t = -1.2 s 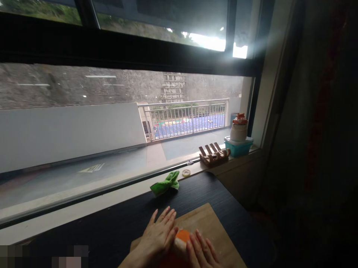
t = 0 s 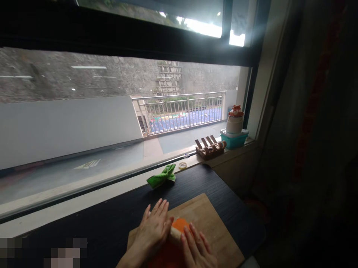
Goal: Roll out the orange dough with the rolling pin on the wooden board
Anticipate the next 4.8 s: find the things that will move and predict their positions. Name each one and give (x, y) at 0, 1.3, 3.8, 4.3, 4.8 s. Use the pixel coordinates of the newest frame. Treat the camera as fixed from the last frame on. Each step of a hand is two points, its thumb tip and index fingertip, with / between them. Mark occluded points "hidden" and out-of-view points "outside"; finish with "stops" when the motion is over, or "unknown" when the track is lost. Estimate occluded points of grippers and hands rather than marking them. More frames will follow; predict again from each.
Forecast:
wooden rolling pin: (175, 234) (170, 246) (156, 252) (143, 253) (150, 261)
left hand: (173, 215)/(170, 202) (159, 246)/(160, 223) unknown
right hand: (179, 260)/(180, 233) outside/(184, 234) (142, 233)/(144, 216) (127, 227)/(134, 208) (144, 233)/(143, 219)

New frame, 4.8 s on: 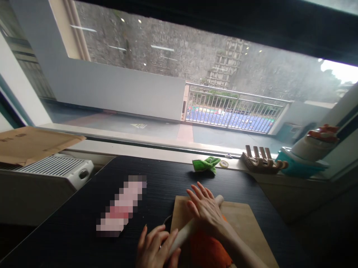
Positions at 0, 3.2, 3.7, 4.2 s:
wooden rolling pin: (191, 227) (184, 222) (195, 235) (211, 244)
left hand: (174, 248)/(178, 231) (171, 247)/(176, 229) (182, 253)/(185, 236) (185, 261)/(196, 245)
right hand: (188, 201)/(187, 190) (175, 195)/(180, 183) (197, 215)/(200, 198) (222, 245)/(219, 226)

